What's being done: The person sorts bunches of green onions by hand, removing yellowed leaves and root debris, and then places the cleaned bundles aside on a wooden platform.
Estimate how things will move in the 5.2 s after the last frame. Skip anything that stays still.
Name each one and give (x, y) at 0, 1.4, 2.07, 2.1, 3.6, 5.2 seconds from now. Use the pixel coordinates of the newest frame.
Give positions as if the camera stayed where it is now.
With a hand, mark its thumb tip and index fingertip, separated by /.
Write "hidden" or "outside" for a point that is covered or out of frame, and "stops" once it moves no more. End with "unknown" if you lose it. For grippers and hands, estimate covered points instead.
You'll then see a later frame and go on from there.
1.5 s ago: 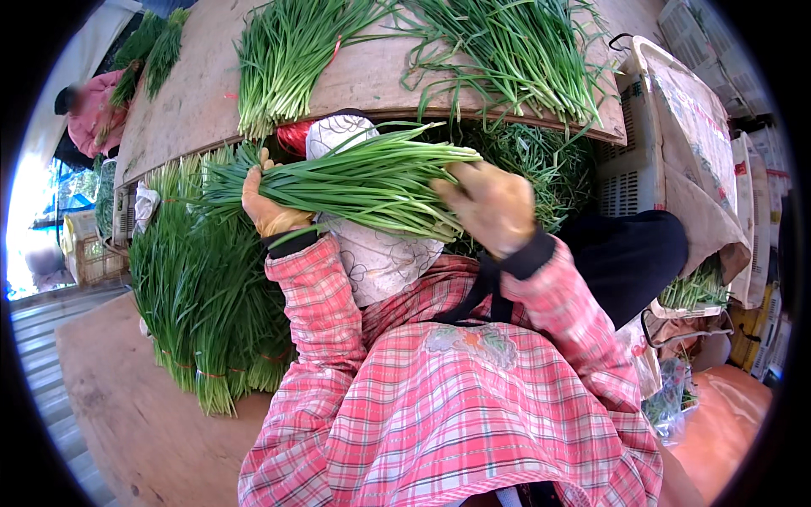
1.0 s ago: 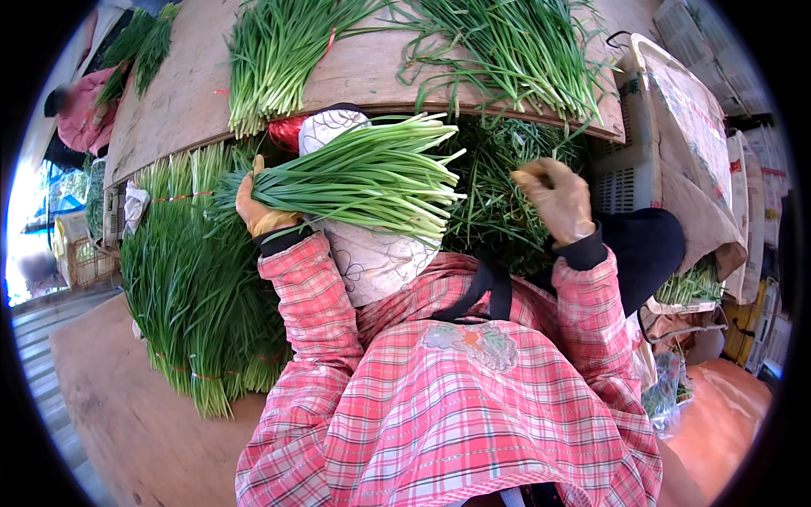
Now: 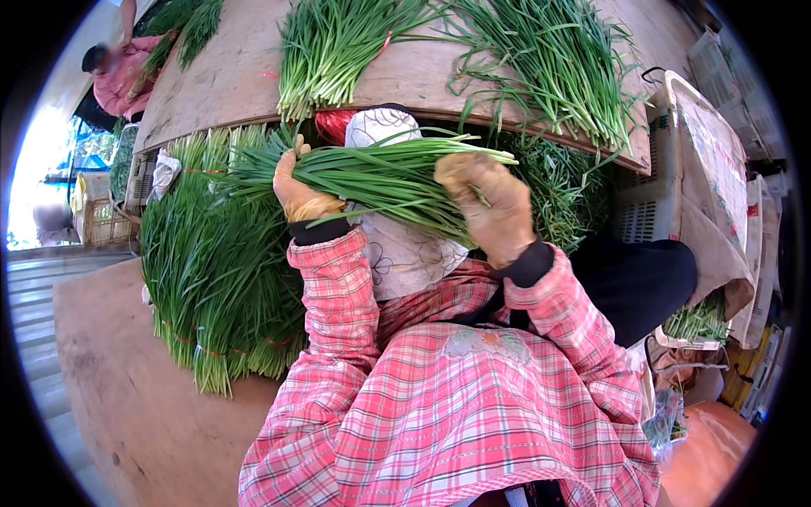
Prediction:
bunch of green onions: (374, 177) (388, 165) (387, 161) (389, 162) (385, 161) (436, 53)
left hand: (287, 154)/(298, 138) (296, 145)/(309, 132) (292, 163)/(301, 147) (294, 163)/(303, 146) (294, 151)/(307, 137) (484, 88)/(470, 70)
right hand: (454, 183)/(455, 173) (537, 145)/(538, 143) (529, 264)/(523, 266) (548, 262)/(542, 265) (538, 171)/(532, 166) unknown

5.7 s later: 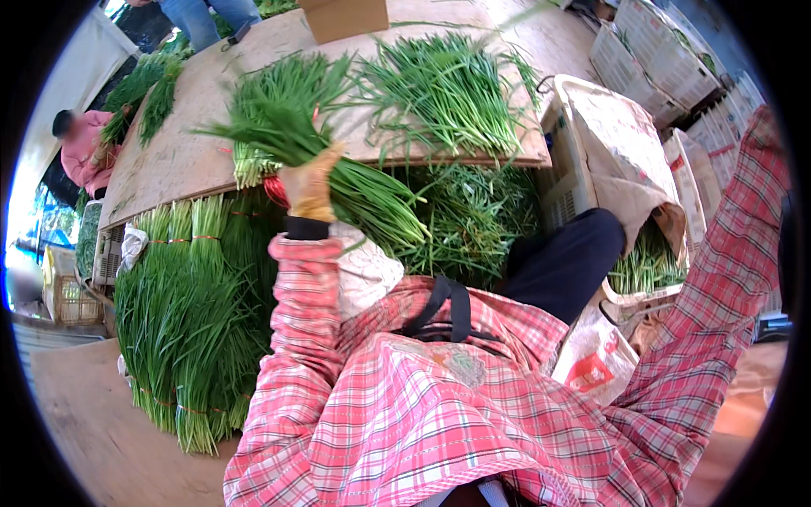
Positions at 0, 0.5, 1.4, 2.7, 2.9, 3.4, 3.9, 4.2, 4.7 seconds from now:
bunch of green onions: (327, 171) (321, 197) (330, 213) (320, 198) (325, 203) (321, 200) (329, 184) (308, 155) (332, 191)
left hand: (349, 146)/(328, 126) (245, 188)/(250, 175) (250, 213)/(255, 204) (250, 224)/(262, 211) (252, 224)/(263, 211) (250, 219)/(261, 205) (287, 225)/(267, 216) (248, 196)/(249, 188) (277, 214)/(274, 210)

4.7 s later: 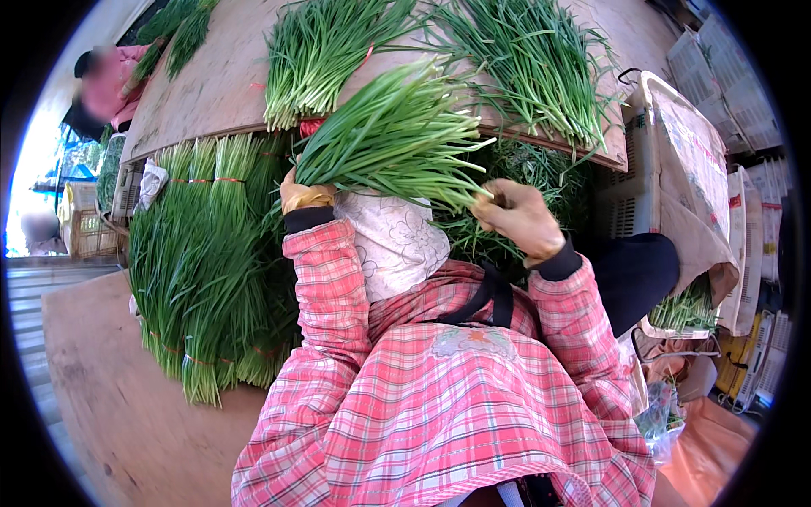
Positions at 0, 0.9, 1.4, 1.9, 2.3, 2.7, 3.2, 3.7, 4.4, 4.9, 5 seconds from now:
bunch of green onions: (378, 142) (376, 134) (380, 131) (374, 133) (378, 141) (373, 151) (385, 163) (379, 172) (375, 153) (380, 165) (379, 162)
left hand: (310, 161)/(308, 156) (331, 168)/(311, 161) (334, 172)/(308, 164) (324, 168)/(311, 158) (325, 175)/(311, 164) (297, 172)/(304, 159) (321, 176)/(310, 164) (297, 163)/(316, 152) (282, 173)/(293, 154) (289, 175)/(295, 160) (291, 178)/(297, 163)
right hand: (478, 206)/(477, 203) (417, 190)/(411, 180) (544, 226)/(549, 219) (422, 184)/(422, 196) (508, 165)/(513, 145) (445, 140)/(437, 148) (557, 194)/(567, 196) (460, 164)/(459, 166) (442, 198)/(456, 140) (481, 236)/(476, 219) (474, 212)/(472, 186)

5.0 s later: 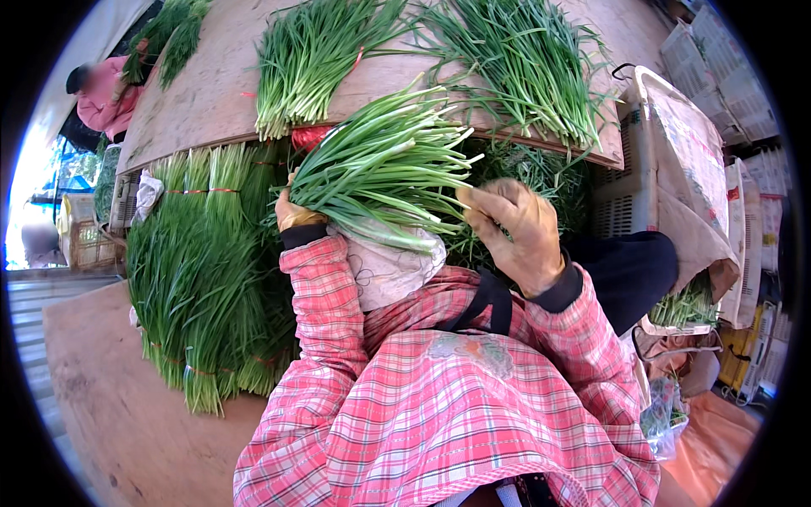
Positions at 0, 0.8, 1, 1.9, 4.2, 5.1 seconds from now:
bunch of green onions: (374, 167) (372, 182) (368, 180) (351, 212) outside (442, 134)
left hand: (286, 185)/(292, 170) (283, 186)/(291, 167) (290, 187)/(298, 174) (259, 195)/(261, 190) outside (433, 192)/(460, 195)
right hand: (469, 218)/(467, 192) (434, 243)/(436, 233) (484, 222)/(486, 210) (423, 200)/(420, 177) (493, 46)/(491, 29) (480, 176)/(472, 171)

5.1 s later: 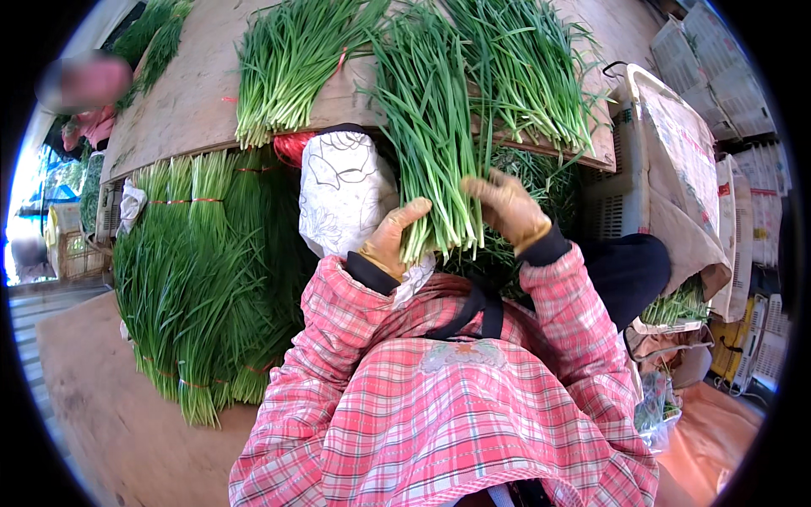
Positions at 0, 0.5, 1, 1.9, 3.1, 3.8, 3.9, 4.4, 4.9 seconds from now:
bunch of green onions: (428, 139) (425, 142) (427, 148) (433, 149) (432, 121) (377, 122) (364, 119) (325, 142) (325, 141)
left hand: (420, 200)/(448, 202) (432, 213)/(434, 199) (419, 198)/(443, 209) (431, 209)/(456, 207) (422, 257)/(428, 226) (364, 246)/(360, 210) (349, 243)/(344, 210) (328, 240)/(328, 227) (330, 242)/(331, 233)
right hand: (468, 183)/(459, 175) (442, 214)/(441, 203) (440, 211)/(451, 217) (448, 254)/(459, 210) (448, 240)/(457, 204) (418, 175)/(417, 154) (420, 183)/(418, 169) (538, 146)/(526, 147) (457, 162)/(462, 140)

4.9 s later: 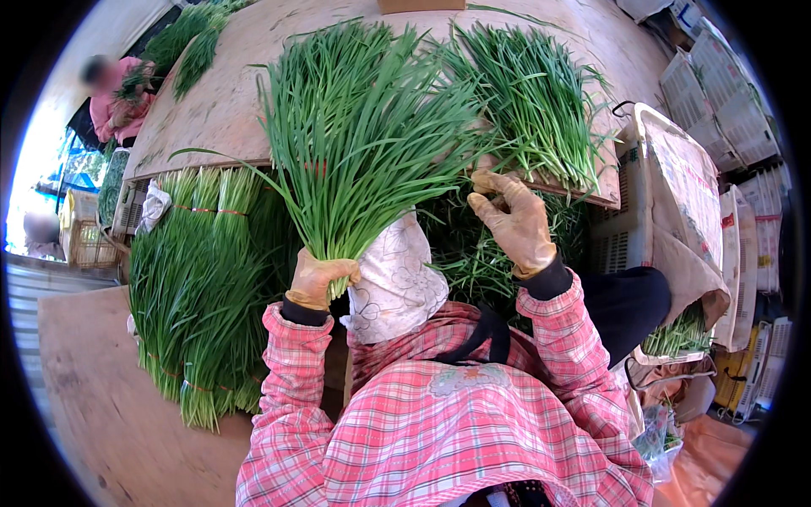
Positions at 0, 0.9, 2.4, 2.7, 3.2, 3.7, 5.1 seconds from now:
bunch of green onions: (355, 171) (365, 171) (372, 173) (370, 164) (367, 164) (367, 172) (408, 197)
left hand: (352, 265)/(354, 257) (358, 271)/(356, 250) (359, 269)/(357, 250) (357, 268)/(355, 252) (358, 270)/(355, 248) (361, 273)/(357, 246) (333, 243)/(339, 212)
right hand: (475, 198)/(479, 178) (485, 163)/(481, 148) (649, 182)/(632, 176) (662, 236)/(648, 233) (473, 206)/(467, 213) (462, 214)/(463, 183) (418, 235)/(405, 214)

